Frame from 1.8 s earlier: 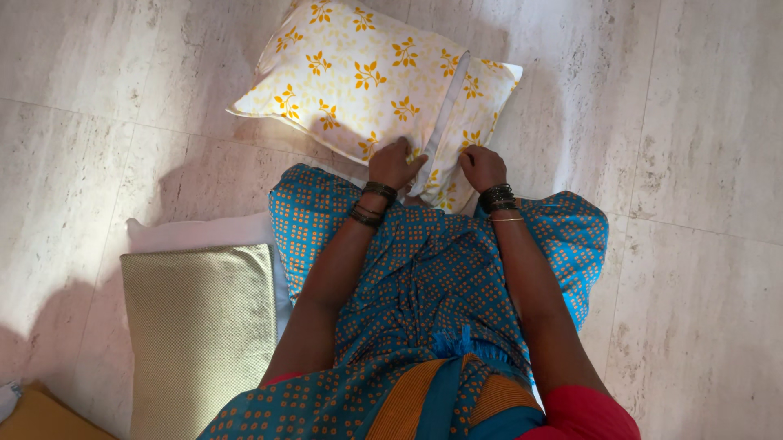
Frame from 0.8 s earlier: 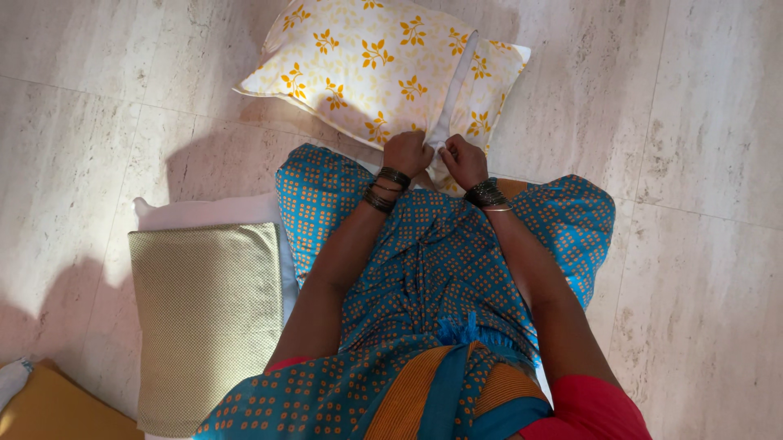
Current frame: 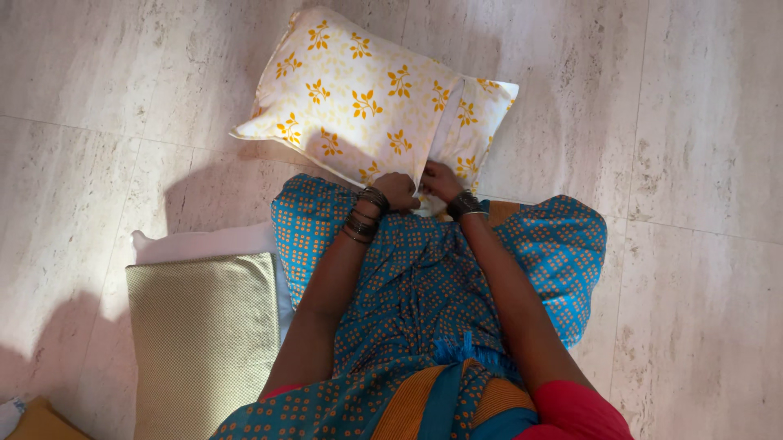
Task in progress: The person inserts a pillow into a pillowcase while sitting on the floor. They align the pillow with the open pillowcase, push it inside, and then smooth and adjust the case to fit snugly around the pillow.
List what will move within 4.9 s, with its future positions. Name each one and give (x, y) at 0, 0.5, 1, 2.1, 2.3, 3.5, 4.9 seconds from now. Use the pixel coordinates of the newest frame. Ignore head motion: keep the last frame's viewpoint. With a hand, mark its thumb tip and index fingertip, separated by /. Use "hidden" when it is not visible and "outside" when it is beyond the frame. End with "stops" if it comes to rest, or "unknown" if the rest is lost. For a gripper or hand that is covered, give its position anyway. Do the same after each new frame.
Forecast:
pillow in white pillowcase with yellow leaf print: (373, 108) (386, 117) (413, 136) (424, 141) (432, 146) (463, 159) (460, 161)
left hand: (415, 205)/(403, 203) (435, 205)/(428, 200) (426, 153)/(410, 122) (455, 110)/(453, 111) (454, 96)/(452, 98) (437, 145)/(436, 139) (358, 120)/(343, 143)
right hand: (418, 173)/(419, 171) (430, 153)/(442, 163) (467, 183)/(477, 189) (449, 224)/(456, 224) (473, 210)/(476, 207) (462, 152)/(465, 143) (434, 163)/(448, 150)

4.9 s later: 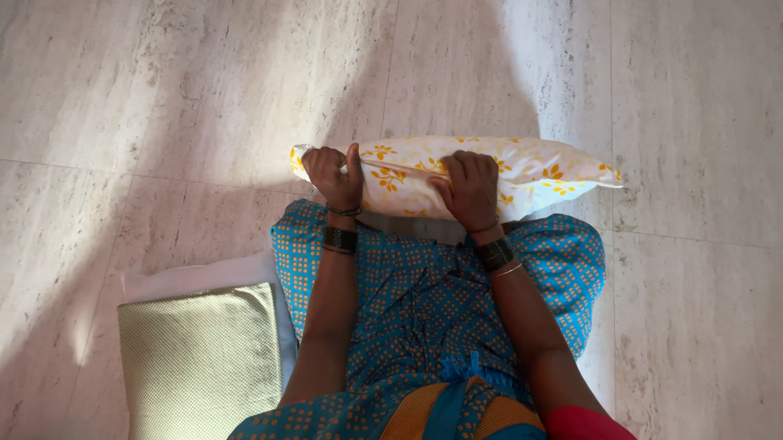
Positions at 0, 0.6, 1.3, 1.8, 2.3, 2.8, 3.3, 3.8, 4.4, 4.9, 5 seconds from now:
pillow in white pillowcase with yellow leaf print: (455, 175) (446, 153) (438, 114) (431, 113) (422, 128) (416, 133) (418, 149) (421, 147) stops
left hand: (357, 143)/(343, 166) (298, 151)/(281, 139) (394, 163)/(381, 135) (389, 170)/(389, 169) (388, 207)/(386, 206) (386, 213)/(385, 210) (400, 148)/(387, 121) (397, 159)/(379, 129) stops
right hand: (431, 178)/(444, 165) (456, 118)/(460, 123) (452, 151)/(455, 139) (431, 175)/(433, 167) (425, 216)/(426, 211) (409, 200)/(411, 197) (399, 231)/(406, 226) (366, 144)/(371, 117) (445, 128)/(464, 108) (390, 168)/(402, 141) (385, 169)/(395, 143)

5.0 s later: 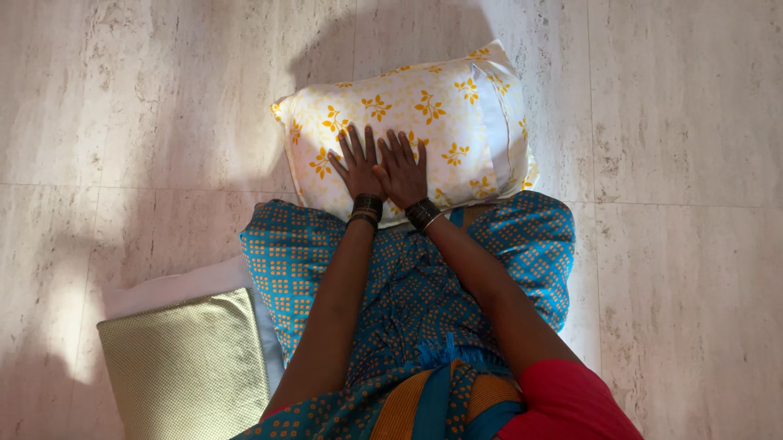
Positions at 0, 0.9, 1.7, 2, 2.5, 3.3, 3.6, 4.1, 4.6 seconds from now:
pillow in white pillowcase with yellow leaf print: (407, 137) (399, 113) (451, 99) (445, 95) (466, 96) (464, 97) (450, 106) (425, 105) (439, 104)
left hand: (386, 154)/(366, 125) (392, 161)/(379, 130) (333, 140)/(329, 136) (331, 129)/(337, 133) (379, 174)/(376, 164) (390, 150)/(392, 158) (400, 184)/(396, 185) (402, 200)/(396, 196) (404, 179)/(398, 187)
right hand: (376, 166)/(385, 139) (420, 139)/(439, 110) (482, 142)/(478, 147) (421, 145)/(429, 132) (453, 121)/(479, 102) (510, 136)/(512, 139) (508, 133)/(515, 136) (381, 154)/(386, 125) (468, 121)/(489, 97)

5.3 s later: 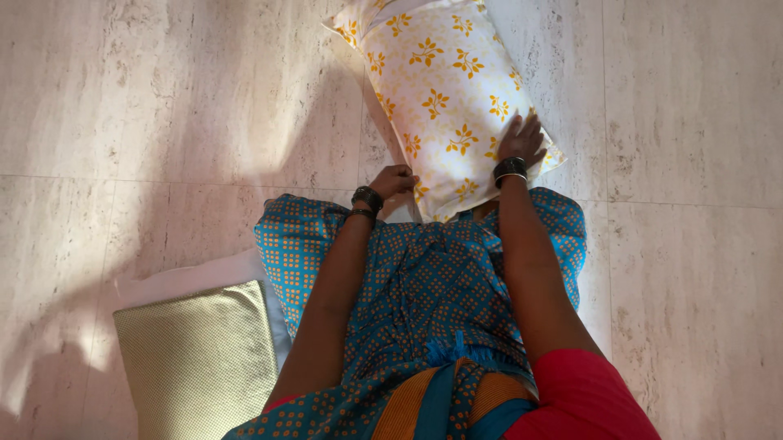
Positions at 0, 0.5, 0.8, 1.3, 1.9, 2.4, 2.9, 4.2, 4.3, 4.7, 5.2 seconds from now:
pillow in white pillowcase with yellow leaf print: (448, 100) (427, 111) (432, 105) (430, 124) (430, 121) (431, 119) (421, 126) (424, 116) (423, 116) (419, 114) (403, 101)
left hand: (419, 180)/(411, 184) (377, 149)/(373, 151) (389, 140)/(386, 147) (426, 182)/(424, 193) (419, 187)/(414, 195) (380, 137)/(363, 128) (372, 169)/(361, 173) (384, 160)/(369, 160) (383, 164)/(370, 160) (365, 151)/(354, 153) (327, 140)/(307, 138)
right hand: (515, 117)/(536, 113) (436, 144)/(439, 119) (440, 141)/(444, 114) (391, 154)/(397, 122) (512, 112)/(532, 95) (502, 109)/(527, 93) (465, 98)/(475, 69) (462, 127)/(484, 104) (422, 152)/(435, 120) (426, 178)/(414, 134) (498, 148)/(537, 147)

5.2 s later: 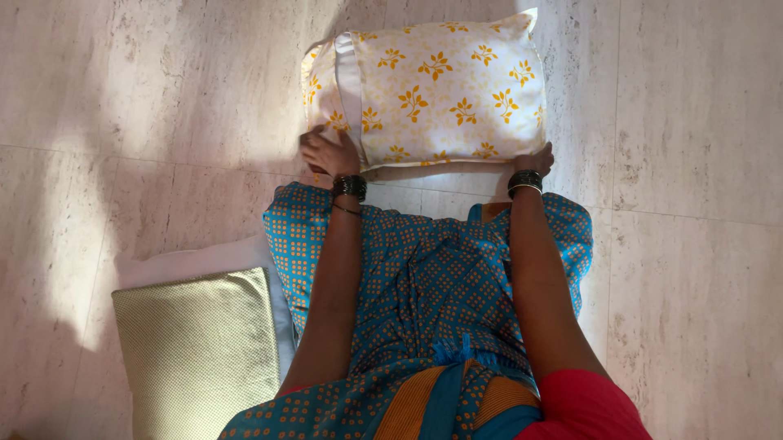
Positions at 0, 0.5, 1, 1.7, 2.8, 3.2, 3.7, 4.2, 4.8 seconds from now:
pillow in white pillowcase with yellow leaf print: (423, 95) (434, 96) (436, 132) (420, 109) (417, 116) (427, 110) (423, 106) (456, 100) (455, 98)
left hand: (345, 131)/(325, 128) (338, 129)/(315, 114) (305, 76)/(284, 52) (390, 111)/(377, 87) (374, 134)/(352, 105) (350, 133)/(337, 123) (357, 139)/(323, 128) (378, 142)/(368, 145) (363, 131)/(342, 105)
right hand: (514, 149)/(553, 150) (556, 133)/(558, 115) (566, 59)/(576, 43) (395, 132)/(400, 104) (431, 132)/(441, 102) (455, 121)/(478, 93) (491, 110)/(513, 95) (379, 173)/(382, 142) (430, 132)/(445, 102)

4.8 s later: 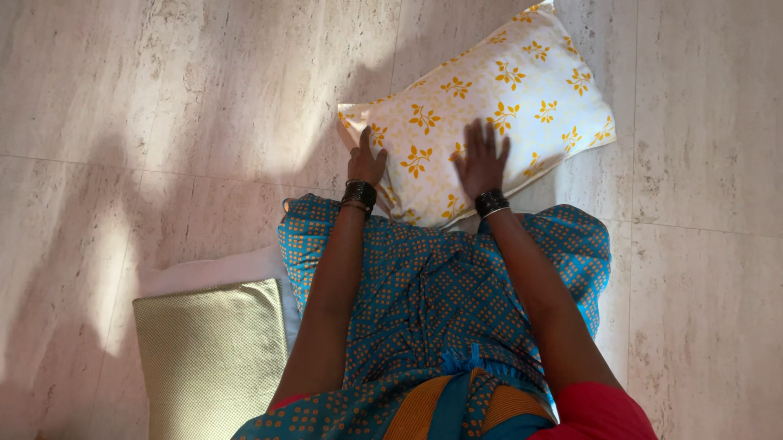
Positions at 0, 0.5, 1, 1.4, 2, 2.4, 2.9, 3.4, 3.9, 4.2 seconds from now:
pillow in white pillowcase with yellow leaf print: (480, 120) (484, 111) (491, 118) (490, 117) (484, 119) (483, 119) (485, 118) (483, 116) (517, 95) (506, 99)
left hand: (386, 153)/(365, 128) (363, 138)/(354, 126) (422, 160)/(394, 124) (414, 161)/(395, 129) (412, 162)/(392, 131) (405, 157)/(388, 127) (406, 156)/(388, 129) (397, 153)/(381, 126) (381, 141)/(363, 127) (383, 139)/(368, 128)
right hand: (454, 154)/(469, 124) (401, 206)/(389, 186) (504, 122)/(529, 103) (410, 146)/(413, 119) (559, 108)/(587, 93) (430, 173)/(435, 138) (521, 120)/(543, 101) (397, 208)/(391, 178) (488, 153)/(480, 126) (497, 172)/(475, 161)

